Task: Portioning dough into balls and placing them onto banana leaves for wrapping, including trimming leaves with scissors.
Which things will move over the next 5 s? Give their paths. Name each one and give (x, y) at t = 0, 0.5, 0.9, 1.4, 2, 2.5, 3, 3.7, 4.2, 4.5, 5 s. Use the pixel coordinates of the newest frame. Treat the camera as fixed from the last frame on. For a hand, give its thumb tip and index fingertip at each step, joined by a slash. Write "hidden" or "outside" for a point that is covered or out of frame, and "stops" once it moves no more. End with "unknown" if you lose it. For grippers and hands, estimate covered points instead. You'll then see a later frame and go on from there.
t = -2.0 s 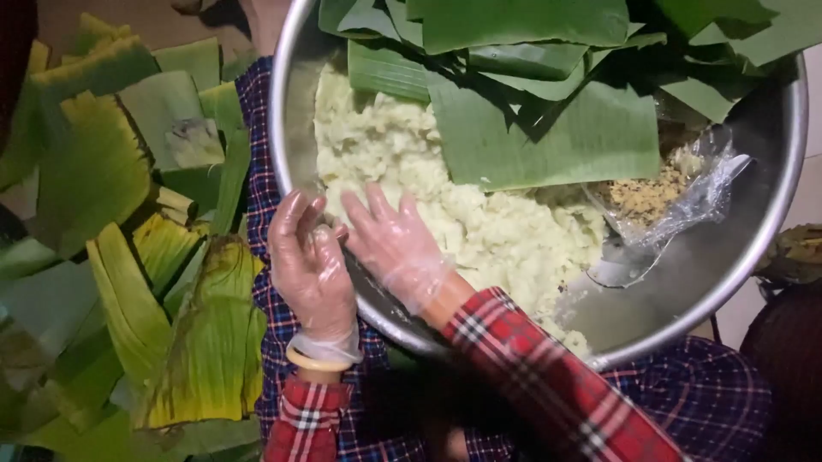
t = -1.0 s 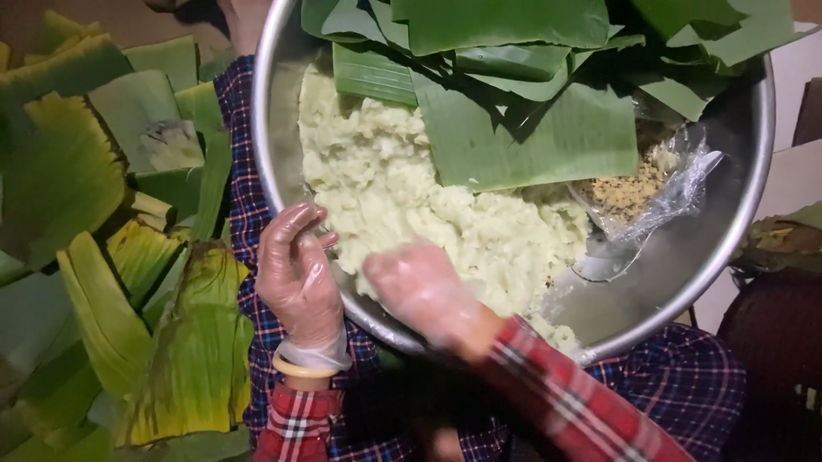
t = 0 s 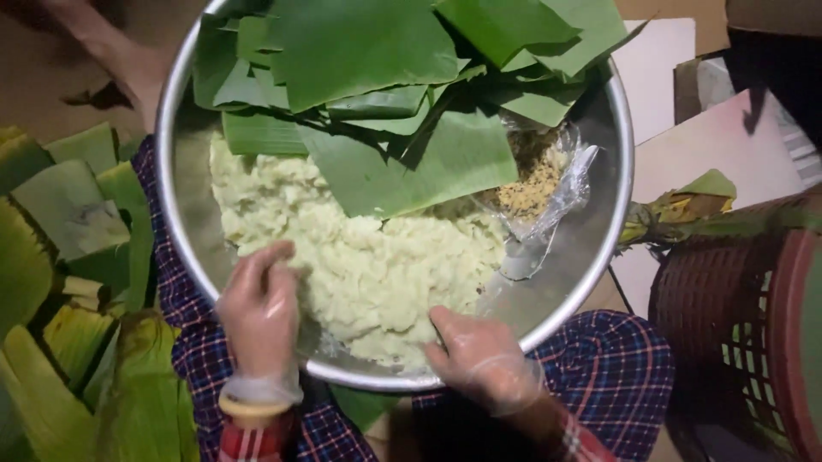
large banana leaf sheet: (414, 164) (319, 229) (323, 256) (298, 383) (316, 390) (271, 416) outside (191, 349) (244, 332) stops
rectangular banana leaf strip: hidden hidden hidden hidden hidden hidden (308, 351) (290, 146) (284, 145) stops
pale green dough ball: hidden hidden hidden hidden hidden hidden hidden hidden hidden (396, 366) (388, 314)
left hand: (291, 272)/(292, 246) (252, 306)/(236, 306) (263, 373)/(267, 321) (157, 349)/(161, 322) (222, 414)/(215, 363) (190, 431)/(175, 403) outside (148, 359)/(146, 309) (162, 393)/(112, 361) (362, 340)/(357, 304) (379, 290)/(398, 267)
right hand: (428, 345)/(446, 337) (436, 315)/(444, 322) (429, 314)/(420, 287) (399, 315)/(393, 244) (377, 343)/(386, 266) (282, 406)/(292, 403) (255, 422)/(253, 419) (318, 145)/(339, 43) (437, 364)/(416, 333) (391, 395)/(386, 376) (382, 341)/(389, 320)

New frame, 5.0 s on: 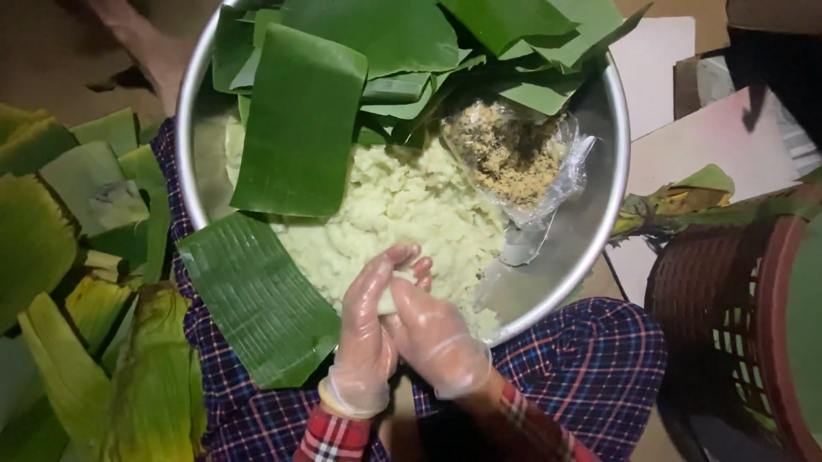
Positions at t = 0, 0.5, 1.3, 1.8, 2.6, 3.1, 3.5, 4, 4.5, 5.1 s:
large banana leaf sheet: (257, 300) (257, 300) (257, 300) (257, 300) (257, 300) (257, 300) (257, 300) (268, 302) (286, 289) (296, 309)
pale green dough ball: (396, 293) (401, 310) (389, 314) (377, 277) (404, 294) (375, 288) (374, 296) (389, 317) (321, 331) (403, 301)
left hand: (389, 267)/(407, 248) (405, 287)/(415, 256) (421, 286)/(416, 258) (352, 260)/(381, 234) (393, 287)/(394, 238) (363, 265)/(364, 233) (359, 278)/(365, 245) (241, 322)/(214, 312) (246, 327)/(280, 298) (236, 317)/(269, 305)
right hand: (388, 319)/(396, 300) (425, 320)/(408, 300) (516, 195)/(512, 189) (403, 304)/(385, 264) (412, 289)/(392, 265) (402, 286)/(400, 297) (381, 310)/(386, 274) (381, 308)/(363, 289) (315, 342)/(302, 289) (411, 275)/(395, 250)

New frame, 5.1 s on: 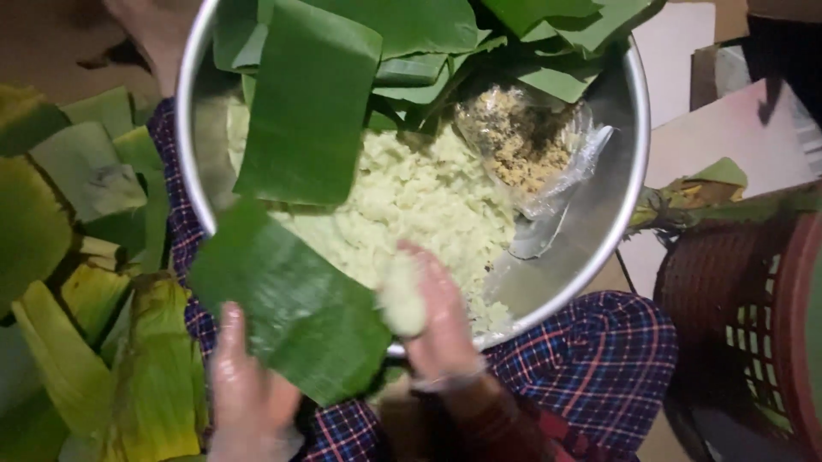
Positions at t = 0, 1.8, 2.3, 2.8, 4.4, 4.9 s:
large banana leaf sheet: (293, 304) hidden (334, 250) (304, 268) hidden (335, 344)
dark multicolored patterned cloth: hidden (531, 456) (531, 456) (531, 456) hidden outside
right hand: (413, 272)/(397, 244) (612, 436)/(612, 425) unknown

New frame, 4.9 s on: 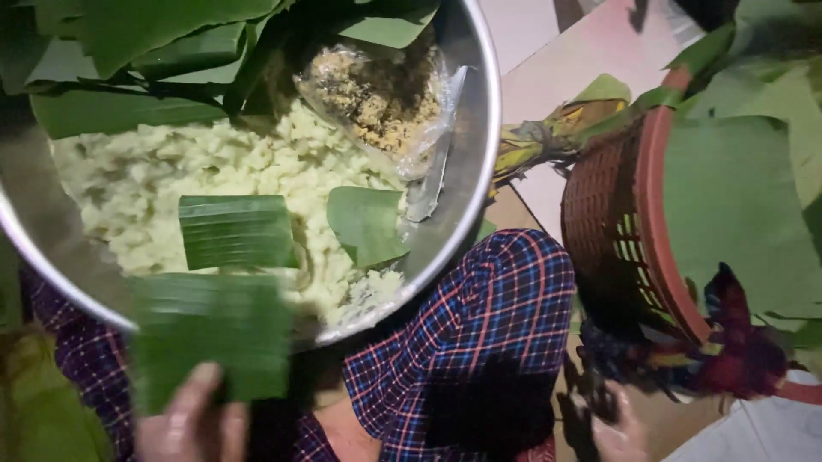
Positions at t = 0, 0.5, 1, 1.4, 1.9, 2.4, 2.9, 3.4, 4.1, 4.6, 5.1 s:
large banana leaf sheet: (212, 340) (187, 263) (126, 227) (126, 227) (126, 227) (76, 217) (147, 224) (110, 217) stops
small square banana leaf piece: (236, 232) (236, 232) (236, 232) (101, 156) (249, 244) (224, 221) (171, 165) (181, 198) stops
pale rounded banana leaf scrap: (366, 225) (366, 225) (366, 225) (336, 230) (321, 216) stops
pale green dough ball: (277, 271) (277, 271) (277, 271) (277, 271) (277, 271) (277, 271) (277, 271) (280, 282) (286, 301) (259, 285) (314, 288)
dark multicolored patterned cloth: (694, 349) (701, 330) hidden hidden hidden hidden hidden hidden hidden hidden hidden
left hand: (229, 388)/(189, 334) (210, 297)/(196, 276) (213, 305)/(166, 261) (16, 175)/(5, 173) (155, 260)/(65, 200) (59, 247)/(43, 235) (96, 203)/(94, 172) (47, 296)/(10, 269) (113, 341)/(150, 284) (203, 294)/(238, 231) (202, 292)/(231, 236)
right hand: (585, 407)/(604, 385) (568, 342)/(573, 319) (319, 303)/(311, 269) (352, 282)/(339, 221) (275, 214)/(285, 175) (258, 221)/(236, 192) (204, 172)/(197, 127) (249, 279)/(249, 234) (238, 295)/(228, 282) (255, 299)/(237, 241) (303, 286)/(275, 255)

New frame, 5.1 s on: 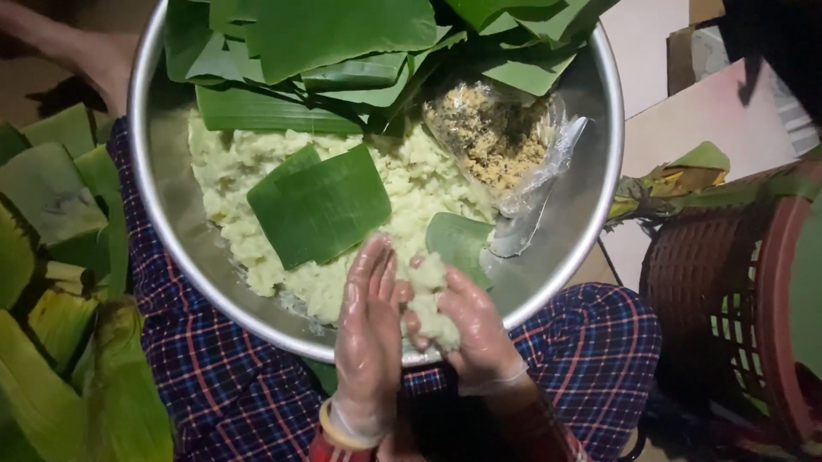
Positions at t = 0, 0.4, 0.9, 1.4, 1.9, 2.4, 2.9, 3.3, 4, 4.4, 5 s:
pale green dough ball: (430, 303) (410, 292) (408, 283) (390, 294) (408, 298) (410, 276) (397, 271) (399, 274) (400, 296) (420, 263) (390, 290)
left hand: (362, 286)/(381, 241) (386, 297)/(398, 244) (396, 292)/(406, 239) (395, 287)/(388, 252) (419, 310)/(411, 257) (392, 270)/(399, 232) (376, 266)/(394, 231) (387, 273)/(386, 234) (388, 285)/(388, 245) (366, 279)/(409, 240) (369, 278)/(394, 232)
right hand: (430, 299)/(406, 265) (397, 290)/(390, 284) (412, 303)/(413, 262) (517, 176)/(512, 161) (513, 148)/(511, 148) (509, 153)/(511, 142) (407, 282)/(405, 275) (403, 276)/(400, 260) (413, 313)/(410, 284) (416, 274)/(424, 227) (388, 272)/(380, 251)

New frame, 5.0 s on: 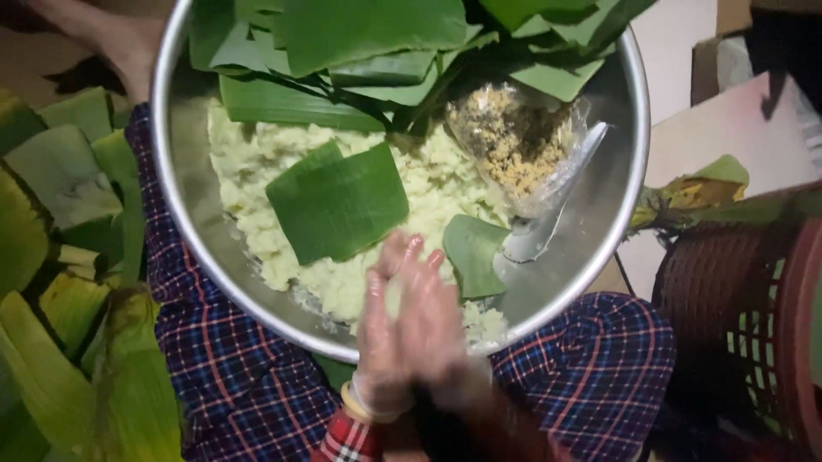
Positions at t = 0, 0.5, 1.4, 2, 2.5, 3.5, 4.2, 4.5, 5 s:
large banana leaf sheet: (295, 201) (295, 201) (295, 201) (295, 201) (293, 203) (279, 223) (263, 262) (276, 269) (286, 272)
small square banana leaf piece: (353, 201) (353, 201) (353, 201) (339, 213) (336, 212) (332, 217) (326, 255) (334, 259) (336, 263)
pale green dough ball: (396, 295) (419, 307) (434, 304) (361, 205) (338, 207) (344, 209) (359, 274) (365, 288) (349, 299)
left hand: (375, 283)/(402, 238) (391, 270)/(426, 255) (400, 312)/(413, 261) (299, 231)/(311, 212) (285, 221)/(260, 196) (298, 237)/(280, 220) (278, 290)/(214, 232) (266, 283)/(244, 241) (276, 285)/(265, 261)
right hand: (394, 277)/(387, 256) (426, 310)/(411, 270) (418, 324)/(421, 276) (359, 204)/(366, 168) (336, 218)/(334, 189) (346, 215)/(347, 187) (381, 282)/(367, 248) (386, 295)/(364, 265) (369, 306)/(351, 276)

